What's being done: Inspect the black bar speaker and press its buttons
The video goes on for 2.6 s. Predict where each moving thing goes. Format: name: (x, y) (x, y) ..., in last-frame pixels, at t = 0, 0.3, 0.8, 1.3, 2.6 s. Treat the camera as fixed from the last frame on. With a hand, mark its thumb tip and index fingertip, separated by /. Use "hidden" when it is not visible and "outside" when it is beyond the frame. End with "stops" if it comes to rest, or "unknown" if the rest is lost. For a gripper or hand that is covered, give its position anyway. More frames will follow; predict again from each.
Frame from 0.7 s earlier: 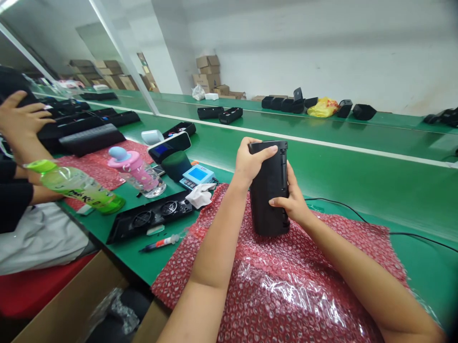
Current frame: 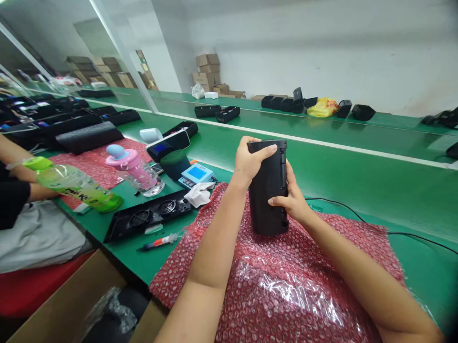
left hand: (277, 146)/(259, 145) (277, 146)/(259, 145) (275, 144)/(259, 145) (259, 135)/(256, 147) (259, 135)/(256, 148)

